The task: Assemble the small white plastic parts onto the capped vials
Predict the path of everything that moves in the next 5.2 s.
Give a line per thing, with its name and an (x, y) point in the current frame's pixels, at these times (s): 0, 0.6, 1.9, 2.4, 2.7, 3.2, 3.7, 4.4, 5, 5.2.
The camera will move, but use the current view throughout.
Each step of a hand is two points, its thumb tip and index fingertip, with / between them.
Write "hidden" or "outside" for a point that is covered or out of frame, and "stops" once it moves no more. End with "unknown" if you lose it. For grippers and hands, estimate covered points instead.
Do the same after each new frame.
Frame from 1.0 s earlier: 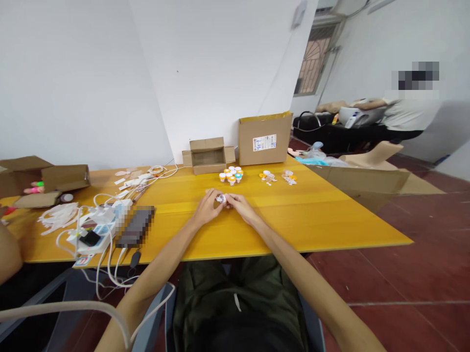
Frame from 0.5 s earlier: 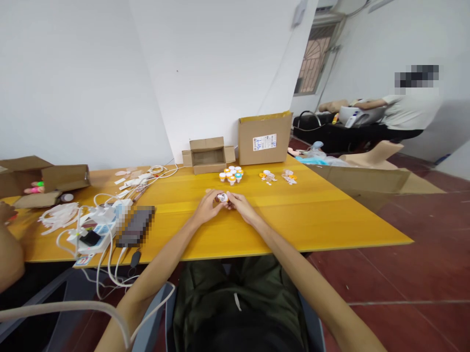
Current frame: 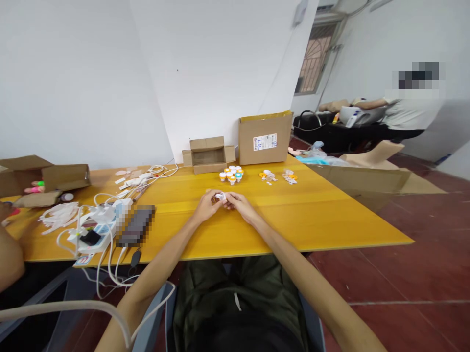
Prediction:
left hand: (225, 201)/(225, 195) (226, 200)/(225, 197) (227, 202)/(225, 197) (226, 202)/(225, 198) (226, 201)/(224, 198) (224, 201)/(224, 197) (224, 203)/(223, 201) (223, 207)/(223, 204) (224, 207)/(220, 206) (226, 207)/(220, 207)

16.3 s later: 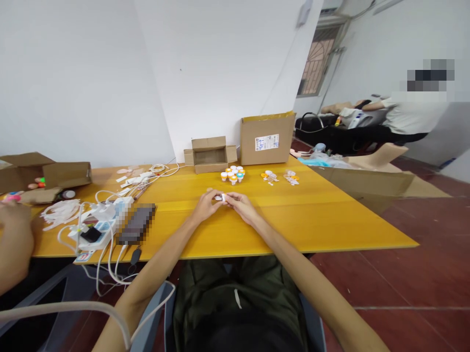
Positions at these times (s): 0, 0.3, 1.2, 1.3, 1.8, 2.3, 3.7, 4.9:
small translucent white plastic part: hidden hidden hidden hidden hidden (209, 191) (218, 194) (218, 196)
left hand: (226, 202)/(225, 197) (226, 202)/(225, 197) (225, 202)/(225, 199) (225, 202)/(225, 198) (225, 204)/(225, 198) (211, 195)/(212, 185) (222, 196)/(219, 191) (225, 206)/(224, 195)

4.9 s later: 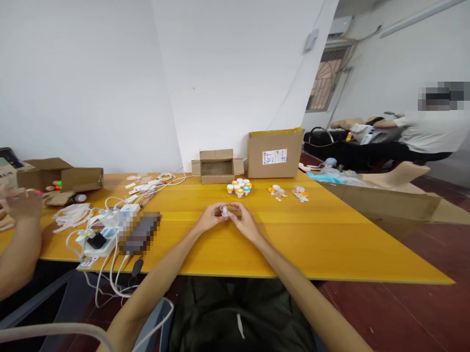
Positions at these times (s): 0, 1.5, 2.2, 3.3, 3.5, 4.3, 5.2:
left hand: (231, 219)/(230, 207) (226, 206)/(227, 209) stops
right hand: (226, 213)/(228, 208) (229, 213)/(228, 209) (227, 215)/(225, 212) (227, 211)/(226, 217) stops

